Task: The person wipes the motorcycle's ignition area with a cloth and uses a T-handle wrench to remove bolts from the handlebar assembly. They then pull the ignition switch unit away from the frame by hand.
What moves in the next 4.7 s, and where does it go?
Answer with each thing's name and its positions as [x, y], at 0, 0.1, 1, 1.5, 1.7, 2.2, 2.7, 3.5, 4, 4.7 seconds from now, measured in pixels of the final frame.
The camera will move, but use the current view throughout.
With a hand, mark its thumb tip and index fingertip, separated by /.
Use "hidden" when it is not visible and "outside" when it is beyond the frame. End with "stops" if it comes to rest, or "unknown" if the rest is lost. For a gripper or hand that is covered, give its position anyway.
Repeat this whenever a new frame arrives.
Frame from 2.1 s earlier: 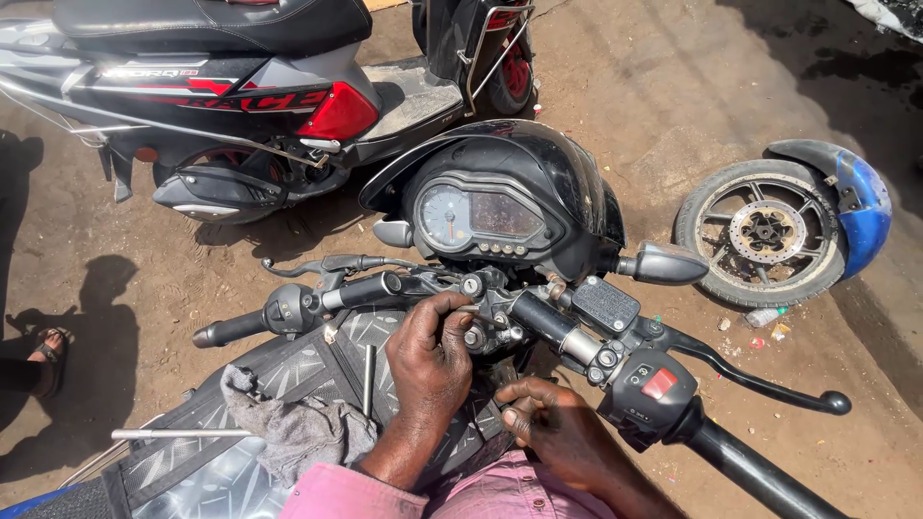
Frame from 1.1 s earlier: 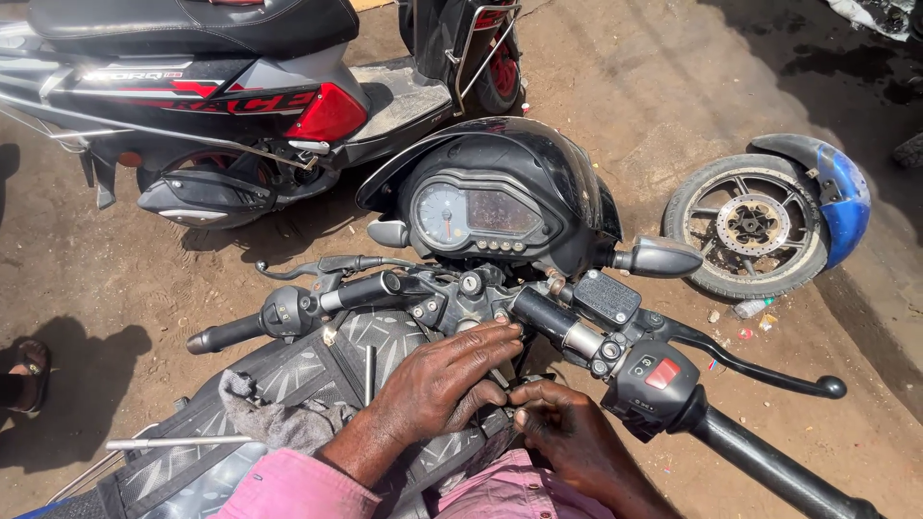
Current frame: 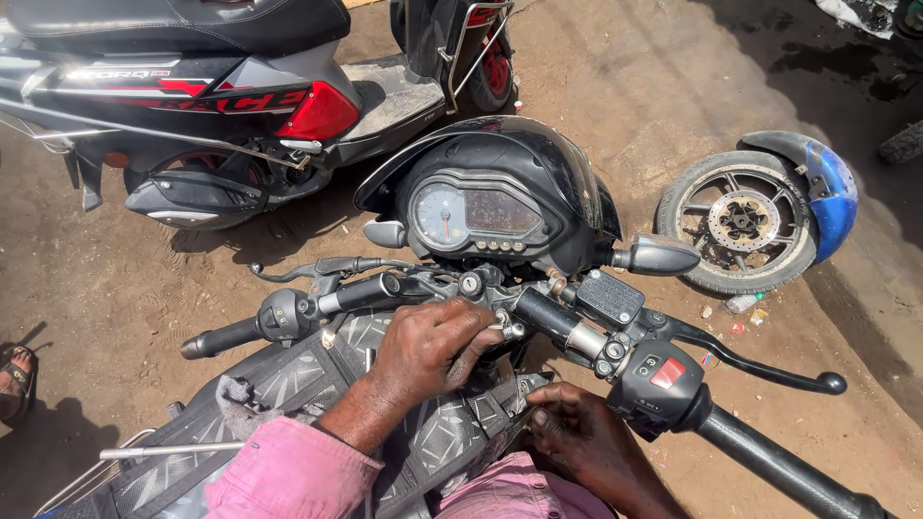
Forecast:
small metal Allen key: [498, 327] [503, 329] [498, 317] [469, 317] [465, 324] [440, 308] [491, 311] [492, 316] [492, 319] [504, 325]
left hand: [495, 340]/[495, 322] [507, 341]/[499, 323] [485, 305]/[496, 319] [447, 304]/[464, 314] [443, 312]/[454, 322] [430, 322]/[437, 311] [492, 314]/[491, 302] [487, 334]/[486, 317] [486, 314]/[510, 334] [472, 325]/[493, 338]
right hand: [538, 418]/[531, 406] [538, 420]/[530, 408] [598, 417]/[592, 410] [632, 389]/[627, 387] [641, 385]/[630, 382] [655, 396]/[637, 379] [611, 455]/[607, 461] [562, 456]/[554, 448] [574, 445]/[566, 435] [623, 431]/[617, 427]

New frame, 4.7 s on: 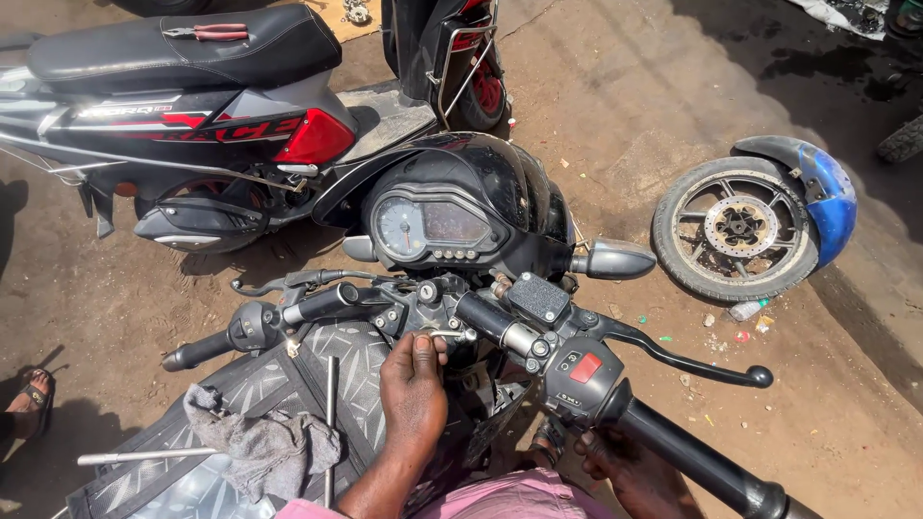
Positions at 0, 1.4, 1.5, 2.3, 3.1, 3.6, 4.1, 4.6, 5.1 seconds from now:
small metal Allen key: [447, 334] hidden hidden hidden [463, 377] [419, 299] [428, 334] hidden hidden
left hand: [416, 335]/[437, 347] [418, 337]/[434, 318] [416, 341]/[434, 319] [433, 344]/[425, 332] [445, 333]/[457, 352] [415, 310]/[416, 300] [423, 333]/[424, 321] [424, 341]/[423, 324] [409, 348]/[400, 320]
right hand: [585, 439]/[582, 435] [574, 438]/[575, 433] [573, 437]/[575, 429] [563, 418]/[554, 409] [496, 411]/[492, 401] [491, 434]/[487, 416] [418, 390]/[420, 353] [426, 352]/[437, 338] [431, 330]/[429, 317]

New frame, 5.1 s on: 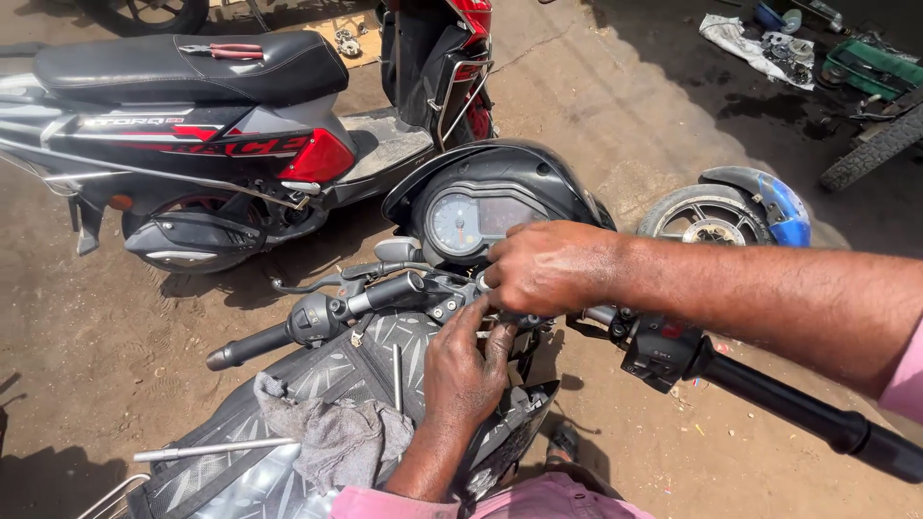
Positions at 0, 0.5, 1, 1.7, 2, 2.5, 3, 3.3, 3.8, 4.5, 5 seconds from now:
left hand: [501, 323]/[488, 298] [527, 291]/[499, 331] [494, 313]/[501, 327] [510, 319]/[481, 302] [516, 345]/[508, 299] [520, 277]/[514, 311] [496, 314]/[515, 293] [537, 307]/[516, 318] [497, 314]/[517, 295] [492, 319]/[511, 306] [463, 314]/[464, 305]
right hand: [525, 304]/[521, 293] [745, 231]/[728, 196] [783, 279]/[779, 259] [746, 427]/[723, 366] [737, 418]/[748, 357] [745, 422]/[763, 363] [740, 424]/[749, 364] [736, 426]/[747, 364] [734, 429]/[750, 372] [514, 338]/[504, 323] [507, 299]/[498, 303]

